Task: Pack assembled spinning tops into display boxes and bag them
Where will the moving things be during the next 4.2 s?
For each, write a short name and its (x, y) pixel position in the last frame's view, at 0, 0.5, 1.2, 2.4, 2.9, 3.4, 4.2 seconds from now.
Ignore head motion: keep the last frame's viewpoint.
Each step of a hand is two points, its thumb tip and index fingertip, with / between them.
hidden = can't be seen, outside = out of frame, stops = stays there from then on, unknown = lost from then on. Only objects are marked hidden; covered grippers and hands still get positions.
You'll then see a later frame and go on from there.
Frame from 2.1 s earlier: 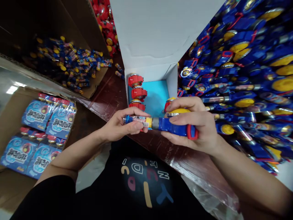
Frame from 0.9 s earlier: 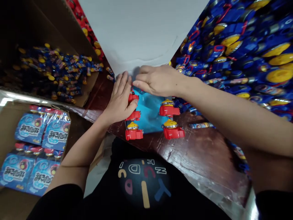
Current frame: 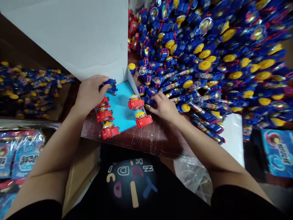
blue spinning top toy: (151, 102) (164, 105) (195, 125) (119, 98) (117, 99) hidden hidden
blue spinning top toy: hidden hidden hidden hidden (224, 108) (143, 96) (122, 112)
left hand: (112, 85)/(110, 78) (182, 153)/(182, 147) (177, 130)/(173, 122) (118, 98)/(119, 97) (113, 101)/(115, 97) (119, 113)/(125, 95) (119, 118)/(116, 99)
right hand: (150, 105)/(152, 101) (164, 112)/(164, 102) (185, 135)/(200, 106) (182, 88)/(191, 74) (223, 112)/(225, 102) unknown

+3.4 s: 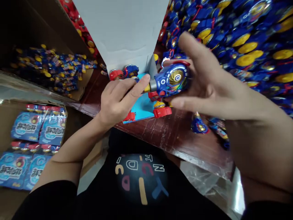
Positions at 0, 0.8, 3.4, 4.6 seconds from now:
blue spinning top toy: (168, 81) (139, 99) stops
blue spinning top toy: hidden hidden (199, 61) (151, 61)
left hand: (143, 94)/(151, 77) (139, 101)/(138, 83) (155, 72)/(156, 44) (153, 64)/(155, 56)

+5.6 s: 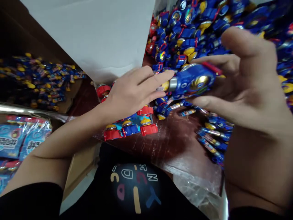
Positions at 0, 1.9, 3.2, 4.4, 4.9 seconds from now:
blue display box with lid: (127, 110) (127, 110) (127, 110) (127, 110) (128, 102)
blue spinning top toy: (190, 81) (137, 94) (139, 95) stops
left hand: (165, 92)/(172, 75) (155, 130)/(148, 116) (100, 137)/(88, 108) (135, 111)/(136, 97) (132, 129)/(103, 112)
right hand: (185, 102)/(214, 36) (137, 98)/(133, 96) (165, 117)/(161, 93) (146, 135)/(150, 113) (139, 132)/(144, 103)

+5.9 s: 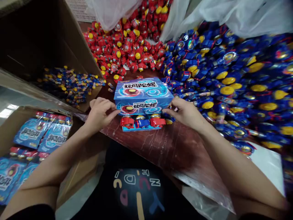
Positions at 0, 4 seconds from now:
left hand: (119, 107)/(114, 108) (125, 141)/(125, 128)
right hand: (162, 105)/(170, 108) (160, 134)/(163, 132)

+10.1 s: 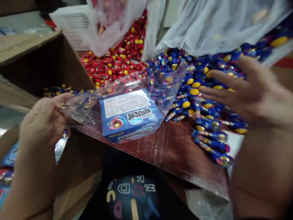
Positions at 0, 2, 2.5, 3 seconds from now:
blue display box with lid: (130, 116) outside outside outside
clear plastic bag: (128, 107) outside outside outside
left hand: (56, 104)/(59, 113) outside outside outside
right hand: (226, 80)/(220, 92) (102, 138)/(106, 140) unknown

